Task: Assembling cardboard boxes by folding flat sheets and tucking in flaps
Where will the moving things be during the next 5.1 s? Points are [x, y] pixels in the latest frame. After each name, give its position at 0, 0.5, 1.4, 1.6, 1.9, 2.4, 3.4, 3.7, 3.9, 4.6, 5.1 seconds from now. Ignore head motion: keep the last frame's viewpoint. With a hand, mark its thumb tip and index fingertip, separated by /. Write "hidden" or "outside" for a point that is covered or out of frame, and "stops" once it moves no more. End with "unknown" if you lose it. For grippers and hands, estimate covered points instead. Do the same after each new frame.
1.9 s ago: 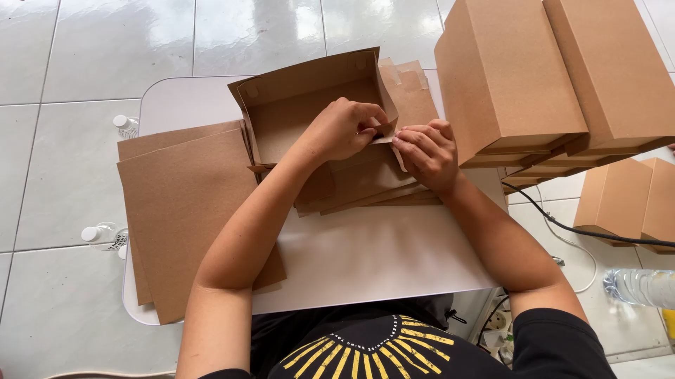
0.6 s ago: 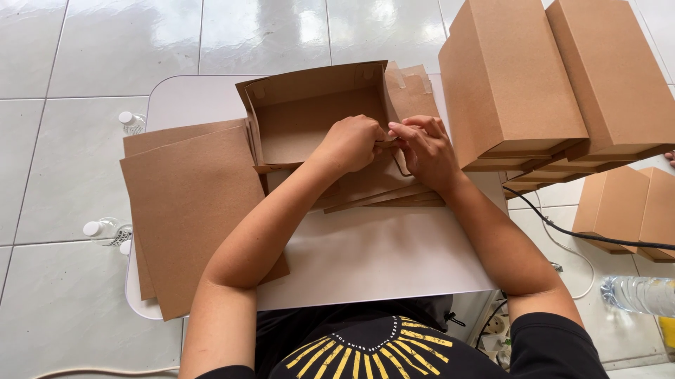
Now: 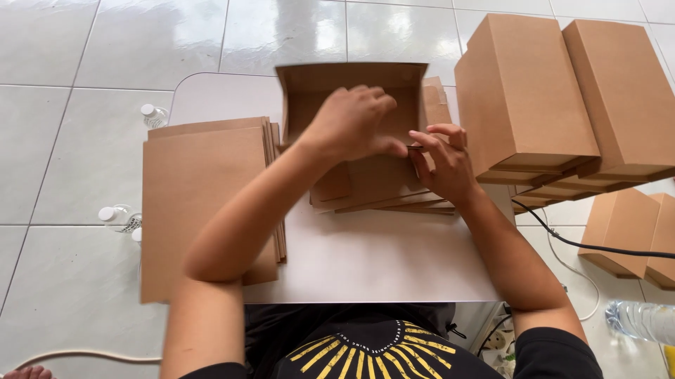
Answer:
brown cardboard box tray: [353, 100] [407, 103] stops
brown cardboard box sleeve: [206, 211] [204, 210] [250, 119] [284, 95] [289, 118] [271, 165] [268, 181] [261, 179] [263, 177] [263, 177] [275, 161]
left hand: [403, 155]/[389, 115] [276, 158]/[233, 126] [203, 0]/[170, 46] outside/[164, 37] [198, 3]/[168, 45] [242, 68]/[211, 87] [269, 134]/[253, 108] [316, 181]/[309, 148] [313, 176]/[307, 142] [318, 196]/[316, 141] [206, 128]/[198, 67]
right hand: [412, 151]/[410, 131] [398, 154]/[407, 140] [384, 199]/[390, 175] [379, 191]/[383, 158] [364, 175]/[388, 166] [356, 183]/[325, 183] [336, 217]/[313, 183] [336, 217]/[312, 182] [334, 217]/[313, 183] [333, 216]/[314, 182] [365, 179]/[341, 160]

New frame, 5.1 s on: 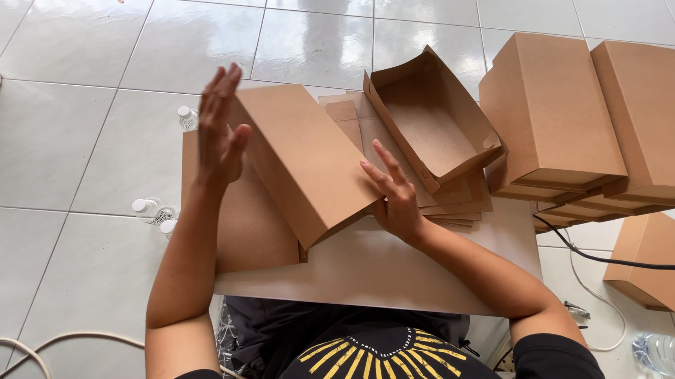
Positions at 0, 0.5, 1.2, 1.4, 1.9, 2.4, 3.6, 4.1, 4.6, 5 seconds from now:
brown cardboard box sleeve: [301, 163] [310, 162] [309, 160] [310, 160] [314, 155] [327, 134] [300, 174] [298, 171] [299, 171] [295, 161]
left hand: [244, 126]/[240, 71] [315, 151]/[296, 117] [315, 169]/[302, 122] [326, 208]/[328, 142] [263, 121]/[246, 83] [272, 172]/[266, 98] [323, 171]/[319, 144] [333, 192]/[311, 130] [309, 147]/[279, 112] [196, 95]/[177, 73]
right hand: [385, 185]/[364, 165] [356, 203]/[336, 182] [358, 205]/[337, 178] [358, 205]/[337, 178] [362, 196]/[343, 172] [367, 188]/[400, 148] [366, 194]/[343, 178] [368, 197]/[347, 174] [367, 196]/[349, 175] [377, 187]/[354, 167]

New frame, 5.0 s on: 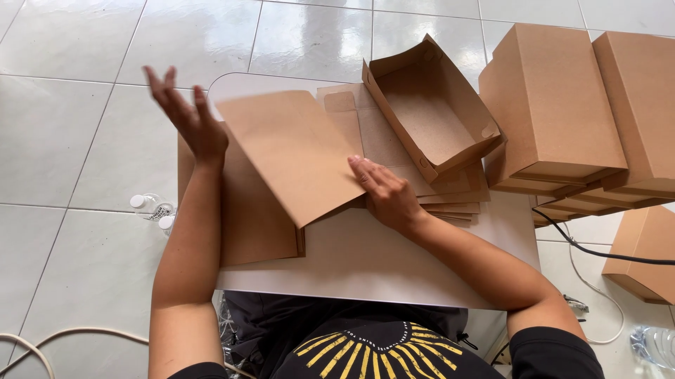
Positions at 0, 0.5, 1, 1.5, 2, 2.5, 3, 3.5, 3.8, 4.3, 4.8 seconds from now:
brown cardboard box tray: [430, 106] [430, 106] [430, 106] [430, 106] [430, 106] [430, 106] [430, 106] [407, 97] [388, 84] [373, 101] [389, 124]
brown cardboard box sleeve: [293, 156] [305, 159] [293, 167] [300, 164] [293, 143] [289, 121] [276, 95] [225, 82] [217, 78] [220, 85] [253, 94]
left hand: [192, 88]/[172, 66] [271, 116]/[261, 75] [356, 197]/[352, 146] [281, 117]/[257, 107] [216, 93]/[219, 113] [218, 99]/[223, 86] [234, 101]/[237, 91] [194, 99]/[199, 97] [184, 93]/[189, 92] [186, 97]/[196, 97] [225, 96]/[199, 102]
right hand: [376, 181]/[352, 161] [380, 183]/[355, 167] [372, 189]/[353, 170] [371, 187]/[355, 163] [362, 182]/[385, 148] [372, 179]/[370, 164] [373, 170]/[382, 143] [414, 144]/[416, 137] [423, 144]/[422, 147] [428, 135]/[425, 140] [362, 176]/[354, 152]

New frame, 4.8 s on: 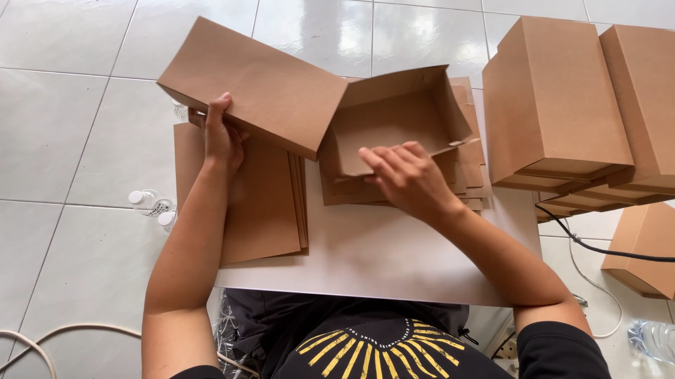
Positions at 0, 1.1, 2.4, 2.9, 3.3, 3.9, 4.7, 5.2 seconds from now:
brown cardboard box tray: [395, 121] [422, 126] [422, 122] [423, 121] [425, 123] [426, 123] [427, 112] [424, 106]
brown cardboard box sleeve: [253, 88] [279, 97] [276, 81] [270, 88] [271, 89] [278, 86] [269, 82] [267, 84]
left hand: [225, 91]/[198, 97] [260, 107]/[258, 111] [281, 107]/[223, 107] [311, 129]/[282, 122] [311, 132]/[283, 127] [310, 126]/[274, 126] [301, 119]/[288, 114] [300, 122]/[290, 116]
right hand: [365, 173]/[359, 148] [366, 159]/[367, 146] stops

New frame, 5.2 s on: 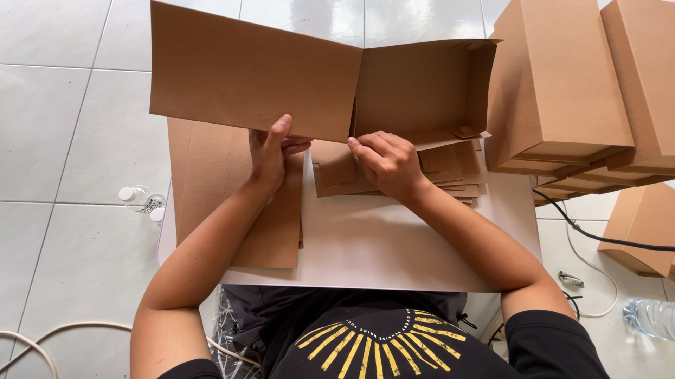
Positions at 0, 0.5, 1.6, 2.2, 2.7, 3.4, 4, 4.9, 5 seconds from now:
brown cardboard box tray: [419, 93] [421, 96] [347, 46] [372, 86] [369, 100] [374, 111] [377, 120] hidden hidden
brown cardboard box sleeve: [253, 74] [257, 74] [166, 60] [209, 59] [226, 63] [253, 68] [284, 76] [294, 79] [294, 79]
left hand: [290, 113]/[280, 106] [303, 119]/[286, 109] [224, 91]/[215, 86] [238, 94]/[239, 89] [257, 105]/[260, 93] [279, 115]/[282, 99] [297, 125]/[300, 113] [314, 126]/[307, 116] [313, 126]/[308, 116]
right hand: [356, 146]/[352, 147] [346, 154]/[356, 128] [393, 154]/[437, 102] [467, 135]/[470, 77] [445, 161]/[442, 83] [374, 178]/[423, 91] [357, 164]/[416, 91] stops

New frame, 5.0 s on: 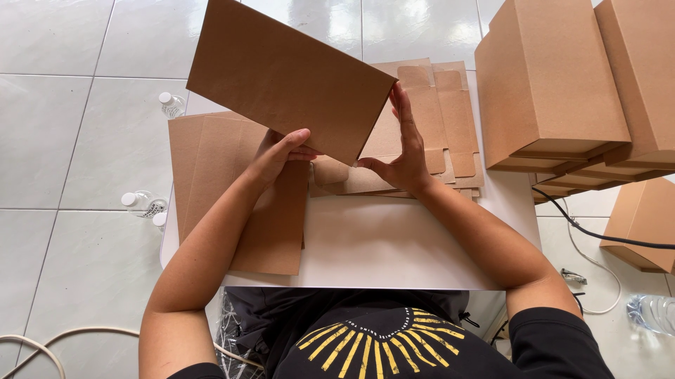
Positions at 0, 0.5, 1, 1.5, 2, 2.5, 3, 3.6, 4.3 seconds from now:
brown cardboard box tray: hidden hidden hidden [376, 130] [381, 139] [370, 155] [379, 139] [403, 88] [250, 82]
brown cardboard box sleeve: [290, 81] [289, 81] [290, 82] [300, 87] [307, 88] [301, 99] [317, 96] [323, 75] [334, 76]
left hand: [310, 127]/[305, 118] [311, 129]/[307, 120] [313, 134]/[304, 122] [302, 130]/[310, 127] [303, 125]/[284, 102] [220, 84]/[222, 78] [246, 91]/[240, 84] [239, 86]/[247, 93] [263, 112]/[238, 76]
right hand: [352, 162]/[406, 89] [350, 163]/[401, 90] [349, 165]/[395, 93] [343, 179]/[401, 91] [350, 176]/[411, 101] [346, 178]/[394, 119] [347, 186]/[414, 101] [379, 148]/[398, 113] [431, 80]/[416, 79]

